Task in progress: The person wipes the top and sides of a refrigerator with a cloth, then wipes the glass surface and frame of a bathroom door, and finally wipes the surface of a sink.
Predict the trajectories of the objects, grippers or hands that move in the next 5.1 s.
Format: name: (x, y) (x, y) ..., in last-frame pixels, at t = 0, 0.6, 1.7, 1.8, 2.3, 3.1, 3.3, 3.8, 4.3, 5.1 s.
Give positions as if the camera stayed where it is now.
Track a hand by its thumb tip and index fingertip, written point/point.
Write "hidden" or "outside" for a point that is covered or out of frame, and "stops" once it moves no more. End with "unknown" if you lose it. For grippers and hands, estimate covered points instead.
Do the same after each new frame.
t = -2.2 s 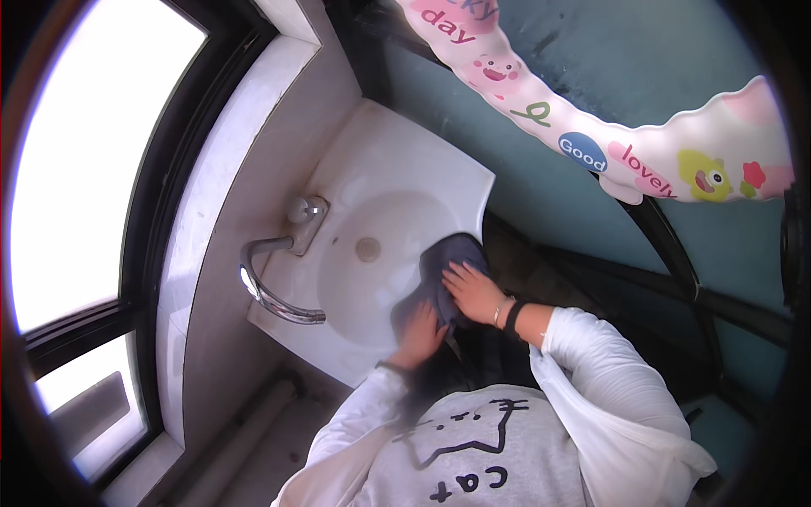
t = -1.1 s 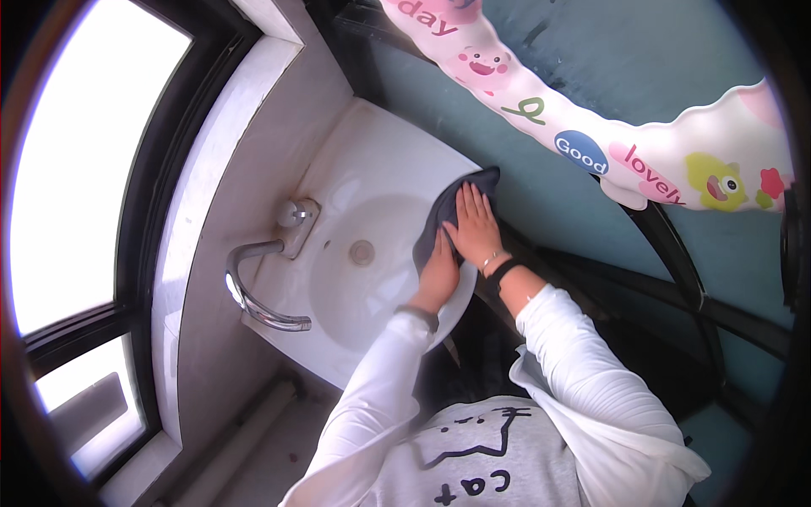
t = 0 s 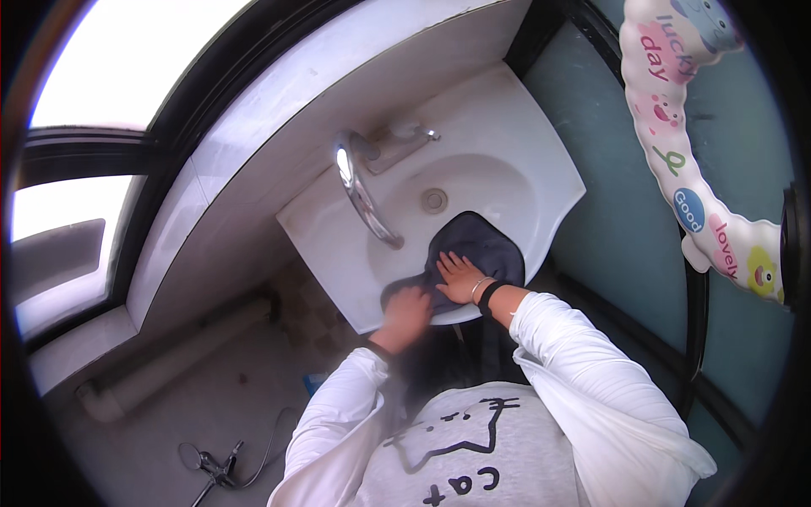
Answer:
blue and gray cleaning cloth: (459, 260) (414, 287) (247, 263) (240, 264) (228, 238) (236, 145) (236, 142) (250, 153) (245, 159) (359, 314)
left hand: (426, 310)/(424, 296) (389, 336)/(387, 313) (280, 298)/(234, 254) (276, 297)/(225, 253) (198, 218)/(181, 175) (228, 170)/(222, 148) (230, 174)/(221, 151) (257, 192)/(231, 150) (230, 163)/(213, 144) (293, 302)/(292, 294)
right hand: (437, 283)/(439, 259) (402, 312)/(393, 285) (252, 280)/(251, 243) (246, 284)/(243, 245) (284, 289)/(268, 257) (249, 164)/(250, 133) (250, 150)/(248, 114) (296, 174)/(255, 136) (267, 149)/(245, 125) (457, 282)/(449, 279)

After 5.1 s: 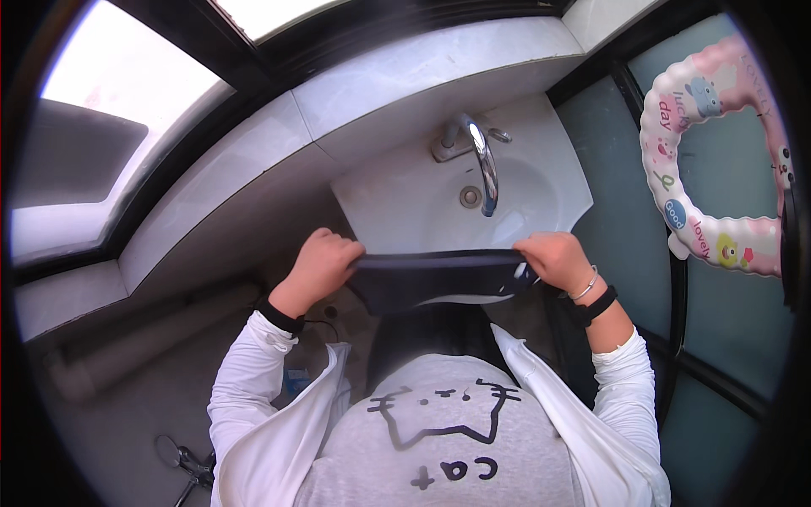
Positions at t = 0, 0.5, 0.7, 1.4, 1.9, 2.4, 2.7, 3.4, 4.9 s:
blue and gray cleaning cloth: (437, 276) (446, 250) (444, 256) (476, 255) (505, 238) (413, 232) (454, 266) (421, 270) (378, 202)
left hand: (356, 266)/(361, 256) (384, 303)/(384, 293) (416, 289)/(411, 277) (474, 292)/(470, 268) (518, 278)/(511, 257) (409, 257)/(418, 232) (448, 300)/(450, 278) (408, 312)/(411, 289) (361, 215)/(356, 189)
right hand: (526, 250)/(521, 247) (511, 301)/(512, 294) (481, 293)/(484, 279) (494, 276)/(496, 254) (523, 245)/(517, 228) (426, 263)/(429, 246) (481, 285)/(476, 265) (456, 303)/(443, 275) (381, 215)/(377, 190)

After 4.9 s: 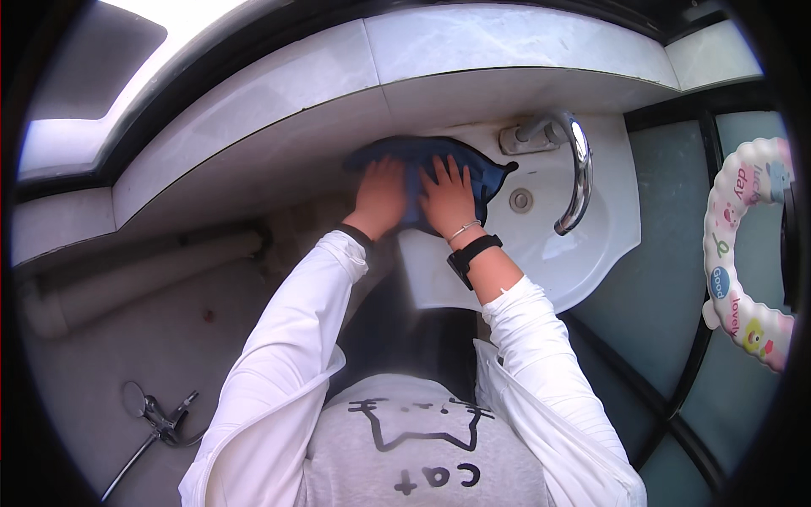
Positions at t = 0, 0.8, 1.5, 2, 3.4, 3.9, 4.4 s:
blue and gray cleaning cloth: (422, 181) (423, 233) (449, 260) (488, 276) (584, 233) (562, 257) (537, 249)
left hand: (399, 191)/(400, 161) (399, 244)/(406, 218) (418, 285)/(439, 265) (465, 298)/(479, 276) (580, 247)/(574, 229) (552, 285)/(551, 261) (524, 285)/(518, 259)
right hand: (422, 197)/(424, 168) (420, 254)/(419, 233) (455, 293)/(464, 270) (496, 309)/(504, 289) (607, 244)/(608, 220) (578, 272)/(584, 248) (553, 268)/(553, 247)

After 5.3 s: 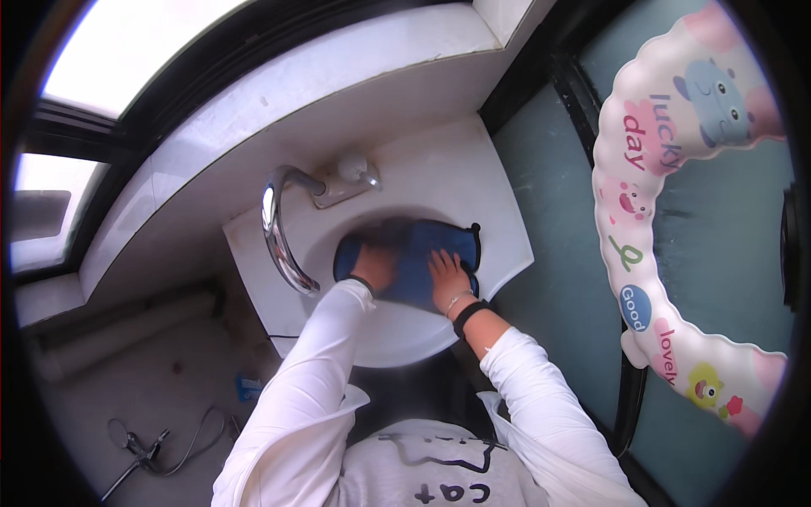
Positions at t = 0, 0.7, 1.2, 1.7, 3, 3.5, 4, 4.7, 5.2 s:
blue and gray cleaning cloth: (411, 260) (371, 327) (402, 353) hidden hidden hidden hidden hidden hidden
left hand: (396, 273)/(396, 249) (344, 347)/(354, 333) (374, 358)/(380, 350) (657, 493)/(682, 505) unknown
right hand: (435, 278)/(430, 258) (392, 351)/(387, 337) (419, 376)/(416, 360) outside unknown

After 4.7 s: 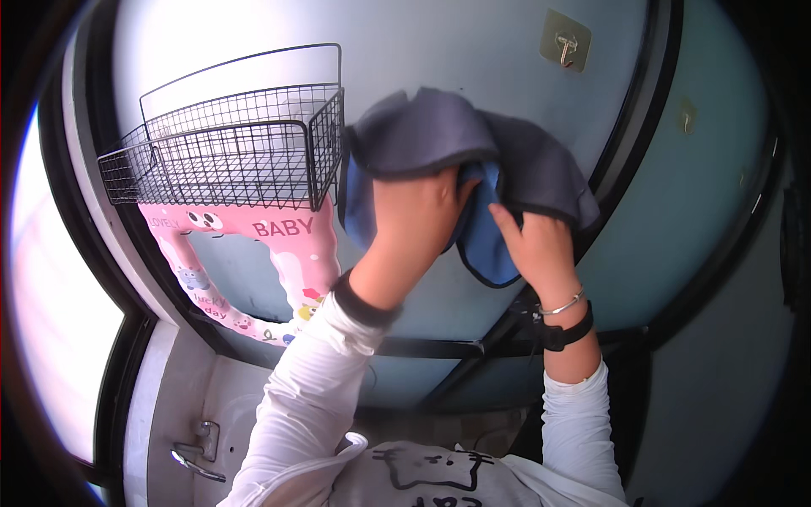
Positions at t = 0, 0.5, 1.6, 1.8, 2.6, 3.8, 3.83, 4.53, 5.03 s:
blue and gray cleaning cloth: (469, 171) (468, 181) (467, 284) (447, 282) (412, 311) (428, 284) (428, 287) (433, 308) (435, 290)
left hand: (470, 171)/(454, 126) (462, 184)/(453, 139) (480, 292)/(490, 278) (442, 283)/(451, 262) (407, 305)/(400, 283) (404, 283)/(400, 258) (403, 285)/(399, 261) (410, 306)/(407, 291) (409, 292)/(408, 271)
right hand: (492, 203)/(513, 177) (491, 213)/(512, 182) (456, 300)/(473, 291) (440, 298)/(454, 282) (410, 315)/(413, 294) (450, 301)/(463, 281) (452, 303)/(464, 282) (463, 297)/(473, 287) (462, 293)/(473, 277)

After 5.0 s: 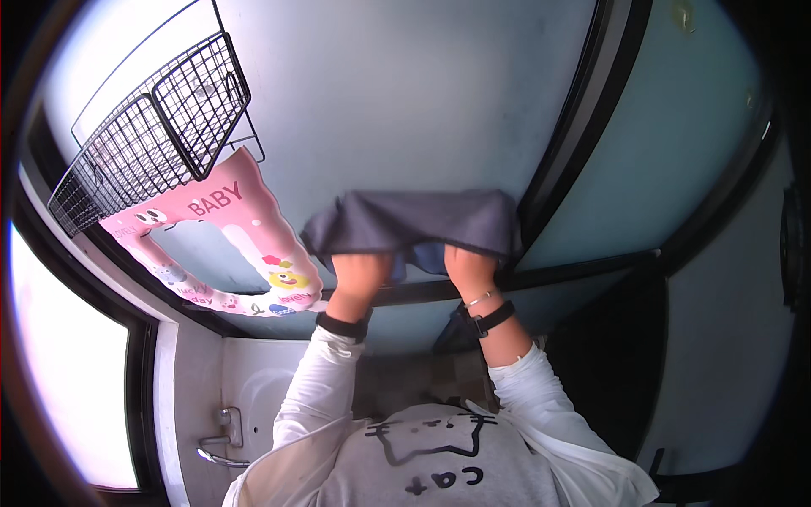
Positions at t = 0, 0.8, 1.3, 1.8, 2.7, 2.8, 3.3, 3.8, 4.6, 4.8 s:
blue and gray cleaning cloth: (416, 228) (413, 249) (411, 239) (407, 230) (494, 252) (502, 256) (532, 287) (662, 482) (667, 467) (649, 470)
black-framed frosted glass door: (697, 330) (697, 330) (697, 330) (697, 330) (697, 330) (697, 330) (697, 330) (697, 330) (740, 390) (711, 337)
left hand: (389, 235)/(382, 212) (385, 252)/(383, 226) (385, 241)/(381, 221) (376, 233)/(371, 209) (489, 247)/(504, 214) (486, 249)/(503, 216) (518, 274)/(536, 249) (656, 473)/(682, 466) (661, 482)/(686, 455) (663, 460)/(688, 428)
right hand: (447, 228)/(456, 208) (442, 237)/(448, 222) (441, 229)/(448, 214) (446, 227)/(449, 211) (519, 267)/(528, 246) (520, 268)/(529, 249) (551, 332)/(559, 324) (671, 486)/(686, 488) (654, 487)/(676, 465) (639, 481)/(652, 453)

